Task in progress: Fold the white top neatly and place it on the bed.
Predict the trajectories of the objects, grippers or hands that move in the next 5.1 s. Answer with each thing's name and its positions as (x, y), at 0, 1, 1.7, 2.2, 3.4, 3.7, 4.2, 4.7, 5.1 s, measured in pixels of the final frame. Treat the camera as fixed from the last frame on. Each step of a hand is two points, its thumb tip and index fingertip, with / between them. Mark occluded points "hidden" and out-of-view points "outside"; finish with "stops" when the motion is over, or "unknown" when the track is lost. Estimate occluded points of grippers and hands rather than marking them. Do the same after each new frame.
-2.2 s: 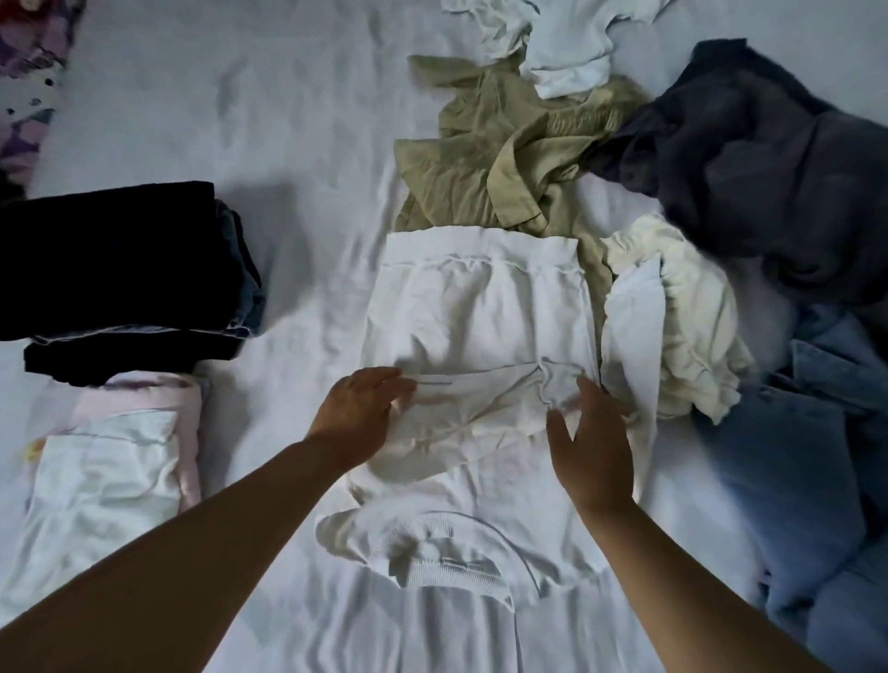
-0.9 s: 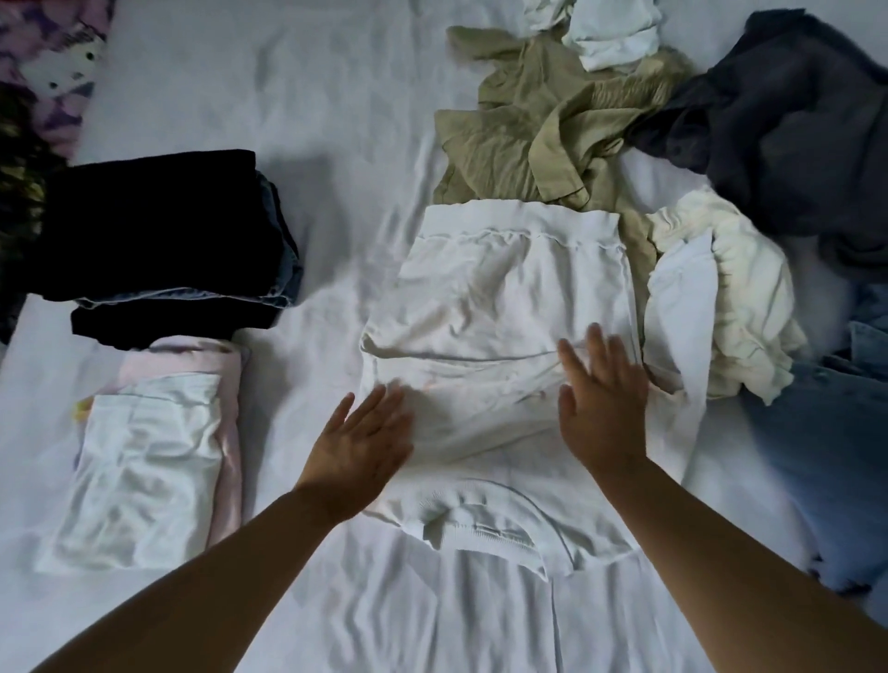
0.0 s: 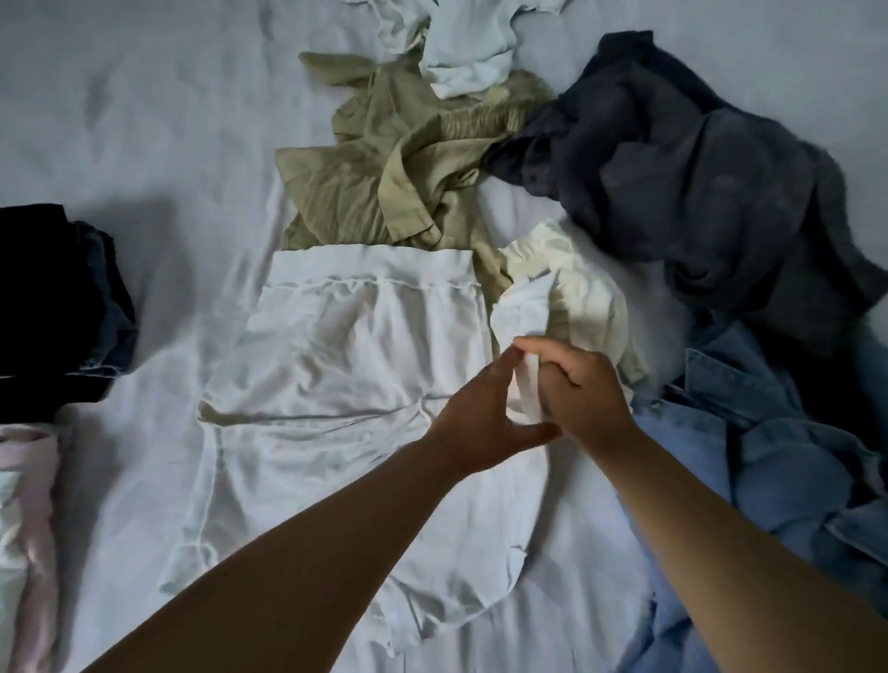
white long-sleeved top: (375, 423) (351, 430) (321, 482) (346, 439) (359, 433) (350, 439) (344, 502) (336, 493) (352, 429)
left hand: (555, 420)/(526, 343) (470, 418)/(479, 373) (296, 444)/(270, 465) (237, 430)/(227, 414) (278, 491)/(299, 431) (224, 601)/(256, 522) (192, 649)/(217, 671) (173, 491)/(182, 499) (227, 356)/(229, 370)
right hand: (546, 359)/(515, 337) (596, 423)/(598, 416) (284, 381)/(229, 344) (399, 452)/(400, 422) (422, 547)/(410, 497) (430, 646)/(415, 547) outside (445, 500)/(454, 510) (435, 357)/(454, 349)

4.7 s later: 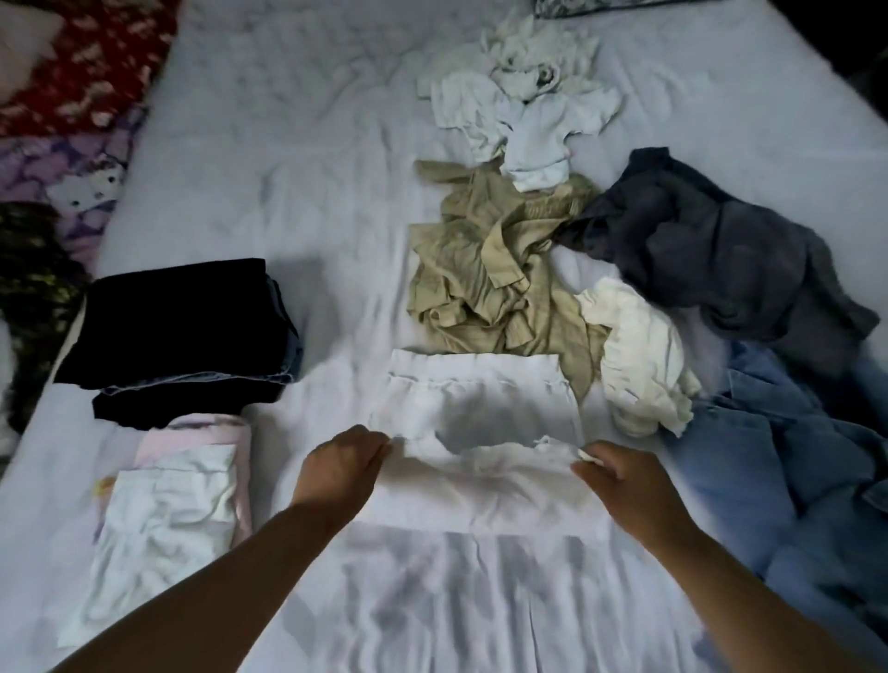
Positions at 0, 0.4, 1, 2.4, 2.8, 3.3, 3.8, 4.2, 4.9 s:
white long-sleeved top: (479, 465) (474, 426) (474, 432) (430, 401) (416, 420) (424, 423) (429, 430) (270, 480) (198, 498)
left hand: (387, 444)/(378, 458) (396, 362)/(388, 376) (458, 431)/(442, 384) (347, 462)/(339, 423) (353, 438)/(352, 418) (409, 434)/(401, 401) (411, 457)/(401, 401) (248, 531)/(229, 449) (186, 541)/(178, 495)
right hand: (573, 462)/(580, 469) (552, 364)/(558, 362) (501, 431)/(512, 410) (390, 435)/(390, 374) (426, 445)/(428, 415) (418, 438)/(430, 407) (417, 453)/(437, 414) (254, 524)/(273, 432) (189, 581)/(211, 508)

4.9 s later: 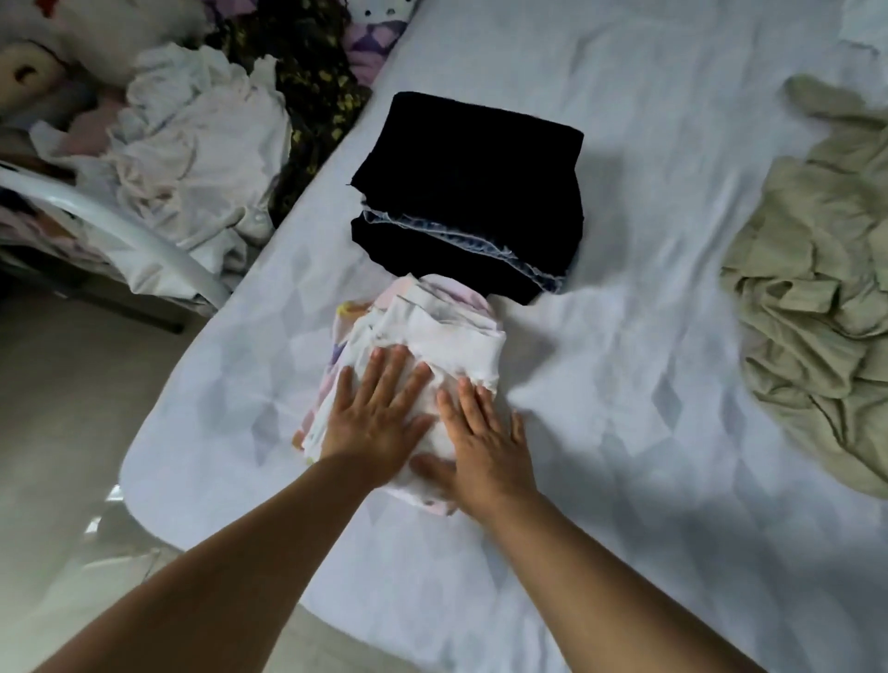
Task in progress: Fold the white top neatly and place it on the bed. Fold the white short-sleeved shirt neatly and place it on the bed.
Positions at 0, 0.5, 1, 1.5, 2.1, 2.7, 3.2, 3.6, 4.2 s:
left hand: (434, 414)/(423, 359) (568, 416)/(564, 382) outside outside outside unknown
right hand: (413, 452)/(440, 387) (617, 473)/(637, 416) outside outside outside unknown

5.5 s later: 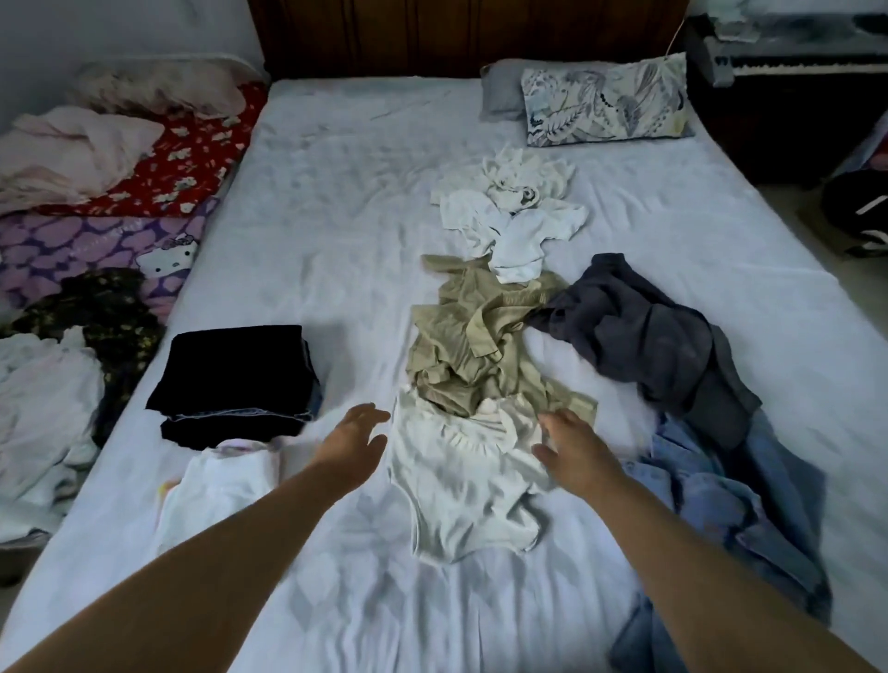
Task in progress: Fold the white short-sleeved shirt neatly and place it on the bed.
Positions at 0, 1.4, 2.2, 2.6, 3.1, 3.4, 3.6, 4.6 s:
cream ruffled shirt: (465, 475) (459, 541) (479, 396) (442, 462) (439, 488) (438, 467) stops
left hand: (380, 434)/(386, 410) (414, 622)/(412, 621) (405, 340)/(407, 335) (406, 499)/(402, 500) (393, 529)/(388, 541) (387, 432)/(387, 429) (397, 448)/(394, 431) (428, 489)/(416, 433)
right hand: (533, 440)/(539, 406) (530, 630)/(532, 651) (586, 351)/(574, 333) (524, 524)/(524, 536) (499, 528)/(500, 537) (485, 437)/(487, 414) (468, 462)/(472, 432) (492, 478)/(480, 445)

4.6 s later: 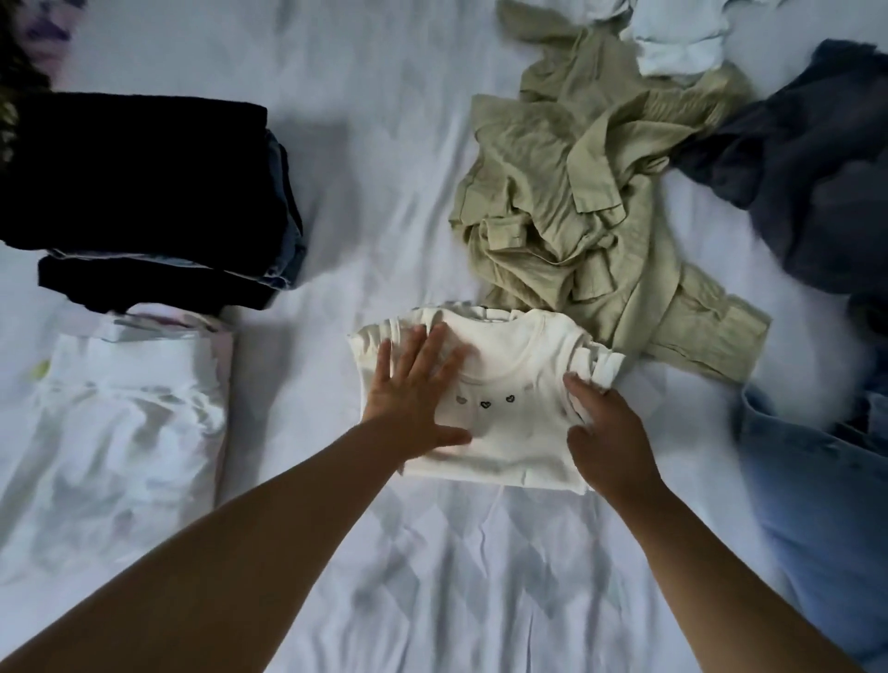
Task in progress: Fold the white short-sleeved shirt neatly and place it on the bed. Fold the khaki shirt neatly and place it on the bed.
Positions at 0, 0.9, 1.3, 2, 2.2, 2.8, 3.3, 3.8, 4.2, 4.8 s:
cream ruffled shirt: (488, 398) (437, 382) (450, 391) (287, 366) (144, 406) (171, 429) (146, 403) stops
khaki collared shirt: (590, 201) (590, 201) (590, 201) (590, 201) (590, 201) (590, 201) (590, 201) (590, 201) (586, 217) (593, 237)
left hand: (470, 427)/(461, 337) (332, 443)/(337, 393) (423, 446)/(408, 370) (242, 455)/(196, 334) (72, 502)/(30, 367) (59, 488)/(94, 422) (266, 433)/(275, 371) (569, 367)/(564, 327) (628, 261)/(618, 235) (598, 315)/(603, 287)
right hand: (582, 430)/(566, 371) (374, 430)/(375, 359) (449, 441)/(471, 374) (300, 430)/(285, 318) (136, 480)/(112, 359) (164, 484)/(170, 415) (319, 439)/(344, 411) (688, 405)/(692, 385) (701, 326)/(705, 317) (676, 307)/(701, 249)

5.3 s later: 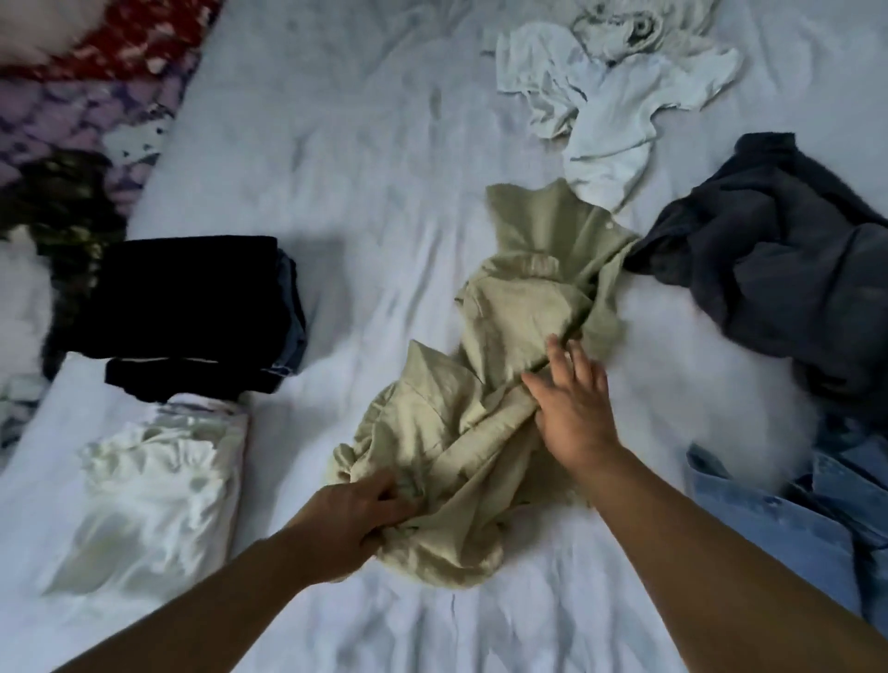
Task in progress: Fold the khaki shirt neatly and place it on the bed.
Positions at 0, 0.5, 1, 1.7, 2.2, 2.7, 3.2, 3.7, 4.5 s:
khaki collared shirt: (479, 389) (432, 432) (441, 498) (258, 581) hidden hidden hidden hidden (532, 553)
left hand: (373, 542)/(421, 519) (391, 547)/(392, 481) (316, 521)/(357, 434) unknown
right hand: (548, 434)/(534, 404) (410, 495)/(442, 510) (519, 491)/(528, 480) unknown

